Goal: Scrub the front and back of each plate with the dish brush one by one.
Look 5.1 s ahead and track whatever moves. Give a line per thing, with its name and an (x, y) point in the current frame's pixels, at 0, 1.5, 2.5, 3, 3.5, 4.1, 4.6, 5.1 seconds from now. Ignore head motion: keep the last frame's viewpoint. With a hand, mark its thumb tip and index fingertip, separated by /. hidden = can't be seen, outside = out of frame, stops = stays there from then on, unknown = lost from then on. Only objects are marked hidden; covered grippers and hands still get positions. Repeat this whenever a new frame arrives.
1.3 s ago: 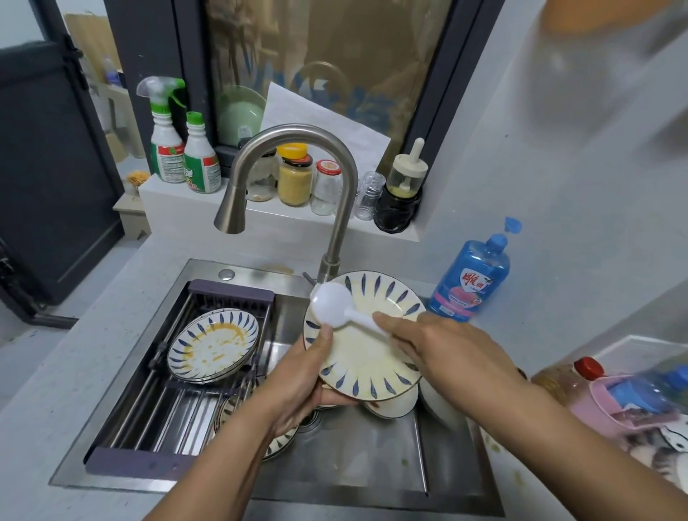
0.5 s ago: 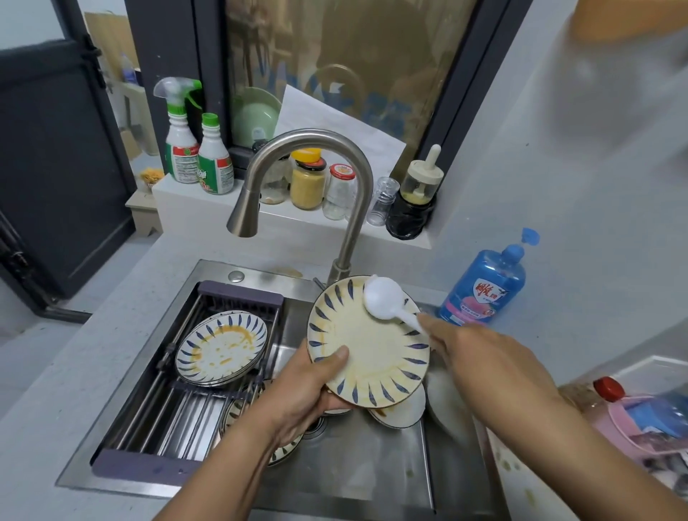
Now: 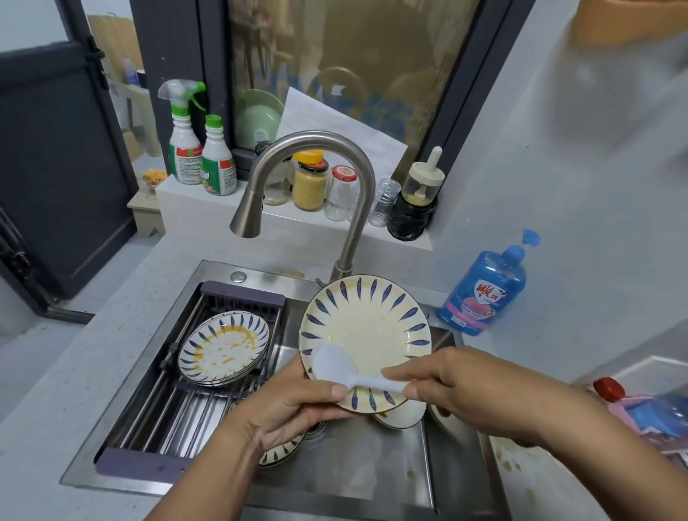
white long-handled dish brush: (382, 384) (435, 331) (412, 331) (395, 339) (390, 316) (414, 298) (445, 297) (403, 302)
plate with blue petal rim pattern: (365, 343) (337, 325) (359, 337) (336, 334) (347, 337) (349, 341) (363, 329) (368, 355)
left hand: (355, 407)/(357, 363) (304, 325)/(324, 333) (316, 300)/(355, 316) (355, 361)/(344, 318) (356, 368)/(344, 325) (355, 377)/(344, 327) (345, 374)/(349, 317) (359, 365)/(358, 330)
right hand: (401, 381)/(377, 364) (409, 330)/(412, 340) (411, 351)/(396, 312) (422, 347)/(392, 318) (408, 314)/(385, 292) (429, 296)/(407, 283) (405, 315)/(409, 300) (388, 325)/(377, 270)

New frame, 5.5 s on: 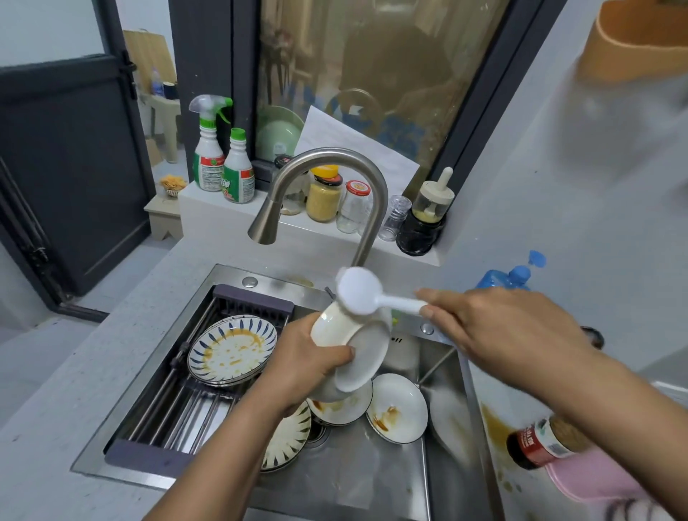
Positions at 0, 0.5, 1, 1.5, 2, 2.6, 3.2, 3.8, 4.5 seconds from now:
white long-handled dish brush: (409, 305) (431, 301) (441, 294) (439, 281) (408, 300) (431, 287) (432, 291) (438, 295) (448, 324)
plate with blue petal rim pattern: (351, 346) (349, 332) (349, 330) (372, 320) (365, 344) (345, 318) (353, 329) (357, 338) (326, 316)
left hand: (352, 353)/(346, 329) (347, 338)/(332, 313) (344, 346)/(329, 312) (356, 337)/(352, 304) (359, 350)/(357, 321) (347, 323)/(334, 297) (350, 341)/(342, 311) (346, 346)/(334, 312) (309, 315)/(318, 307)
right hand: (422, 306)/(408, 284) (447, 304)/(427, 286) (456, 292)/(436, 293) (402, 319)/(405, 290) (398, 313)/(383, 272) (453, 293)/(423, 275) (459, 293)/(425, 280) (466, 301)/(432, 284) (471, 341)/(437, 307)

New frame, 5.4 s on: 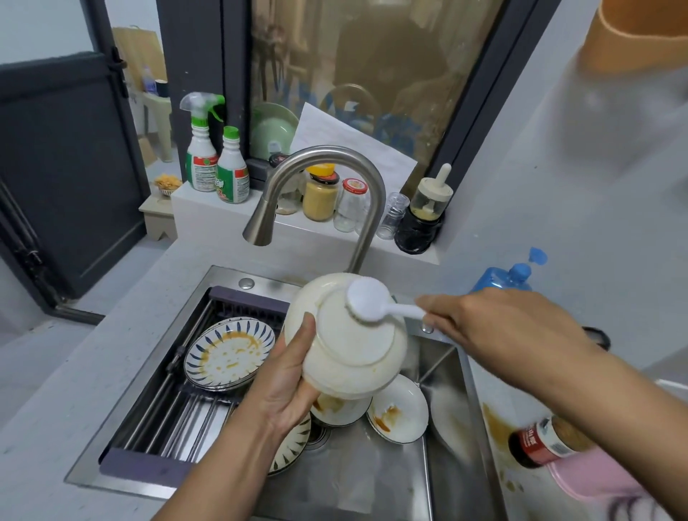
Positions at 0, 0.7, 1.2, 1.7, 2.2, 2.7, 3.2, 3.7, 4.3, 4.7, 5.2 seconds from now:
white long-handled dish brush: (414, 312) (407, 309) (431, 280) (409, 289) (434, 301) (406, 351) (370, 396) (340, 397) (317, 403) (331, 400) (372, 386)
plate with blue petal rim pattern: (346, 335) (358, 339) (371, 320) (359, 325) (357, 323) (346, 374) (317, 411) (293, 415) (273, 430) (273, 428) (274, 442)
white ribbed plate with thin dark rim: (340, 408) (340, 408) (340, 408) (340, 408) (340, 408) (340, 408) (340, 408) (340, 408) (340, 408) (340, 408) (377, 343)
left hand: (313, 317)/(329, 307) (328, 321)/(343, 312) (320, 300)/(362, 301) (330, 314)/(351, 324) (314, 313)/(341, 322) (316, 378)/(322, 383) (298, 423)/(302, 433) (284, 428)/(292, 438) (298, 459)/(290, 448) (302, 432)/(313, 431) (347, 414)/(354, 414)
right hand: (423, 313)/(418, 304) (414, 307)/(400, 296) (400, 301)/(407, 295) (403, 337)/(414, 318) (429, 331)/(413, 309) (388, 369)/(392, 355) (352, 408)/(353, 399) (328, 410)/(327, 406) (312, 419)/(307, 412) (318, 409)/(319, 406) (363, 395)/(362, 387)

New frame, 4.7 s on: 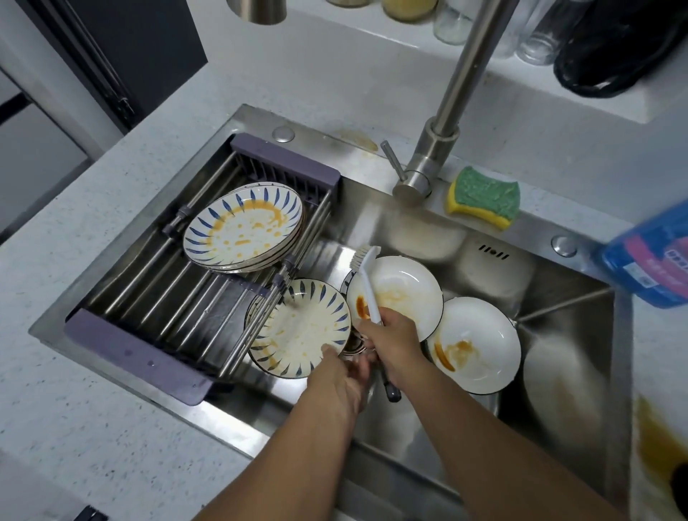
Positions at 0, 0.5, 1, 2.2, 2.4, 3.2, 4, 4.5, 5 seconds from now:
white long-handled dish brush: (375, 316) (439, 314) (457, 314) (458, 306) (482, 280) (511, 258) (476, 291) (456, 407) (475, 241)
white ribbed plate with thin dark rim: (396, 298) (404, 291) (418, 296) hidden hidden hidden hidden hidden hidden
left hand: (331, 342)/(346, 345) (397, 336)/(406, 339) (417, 348)/(419, 339) (357, 350)/(399, 309) (336, 343)/(382, 304) (367, 208)/(399, 233) (384, 252)/(419, 256) (337, 189)/(379, 224) (332, 182)/(394, 223)
right hand: (355, 322)/(358, 319) (423, 323)/(423, 313) (446, 325)/(446, 318) (480, 316)/(458, 282) (520, 301)/(483, 249) (541, 275)/(512, 223) (521, 312)/(476, 242) (485, 426)/(458, 389) (535, 275)/(485, 187)

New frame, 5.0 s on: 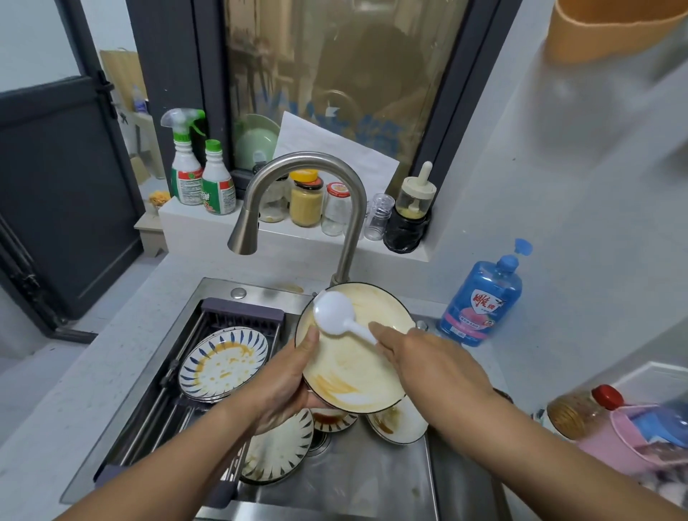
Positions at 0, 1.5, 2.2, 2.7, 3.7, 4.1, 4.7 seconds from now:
white long-handled dish brush: (370, 336) (442, 323) (424, 328) (385, 313) (374, 311) (388, 304) (437, 293)
white ribbed plate with thin dark rim: (356, 348) (340, 319) (359, 330) (325, 344) (329, 342) (328, 336) (351, 316)
left hand: (319, 327)/(339, 336) (297, 306)/(316, 321) (354, 390)/(381, 338) (329, 347)/(327, 319) (328, 342)/(327, 309) (325, 352)/(331, 317) (331, 331)/(330, 295)
right hand: (386, 342)/(368, 319) (412, 314)/(416, 327) (398, 320)/(399, 325) (399, 317)/(374, 295) (386, 321)/(365, 290) (401, 304)/(376, 287) (393, 310)/(401, 300)

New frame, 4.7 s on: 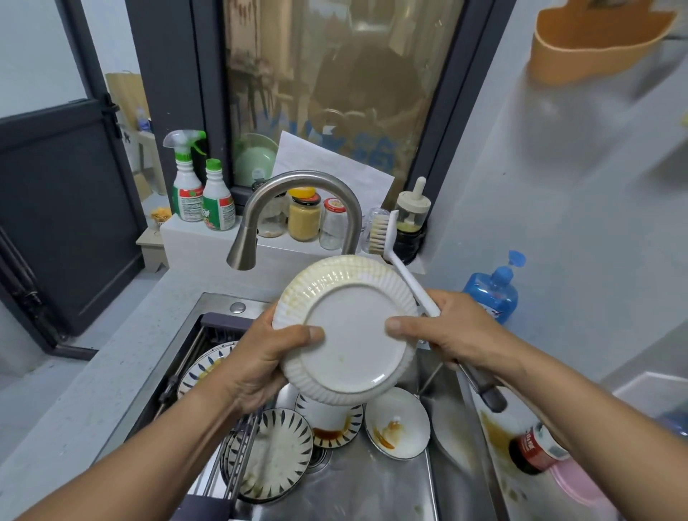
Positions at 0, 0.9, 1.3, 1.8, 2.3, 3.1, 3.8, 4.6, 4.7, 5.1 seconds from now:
white long-handled dish brush: (429, 306) (406, 294) (408, 297) (396, 309) (433, 298) (391, 300) (419, 298) (435, 284) (434, 291) (395, 272)
white ribbed plate with thin dark rim: (346, 330) (328, 328) (330, 330) (328, 340) (346, 325) (332, 330) (325, 323) (347, 305) (348, 316) (339, 321)
left hand: (326, 345)/(325, 309) (325, 339)/(317, 300) (319, 354)/(326, 326) (329, 349)/(321, 306) (323, 340)/(317, 299) (324, 344)/(328, 318) (318, 329)/(305, 295) (325, 321)/(314, 274) (335, 338)/(324, 284) (326, 334)/(334, 298)
right hand: (385, 324)/(395, 313) (419, 294)/(392, 275) (423, 297)/(397, 293) (409, 311)/(382, 292) (388, 316)/(391, 299) (406, 299)/(376, 282) (433, 299)/(405, 280) (393, 305)/(408, 304) (391, 324)/(404, 312) (398, 281)/(375, 254)

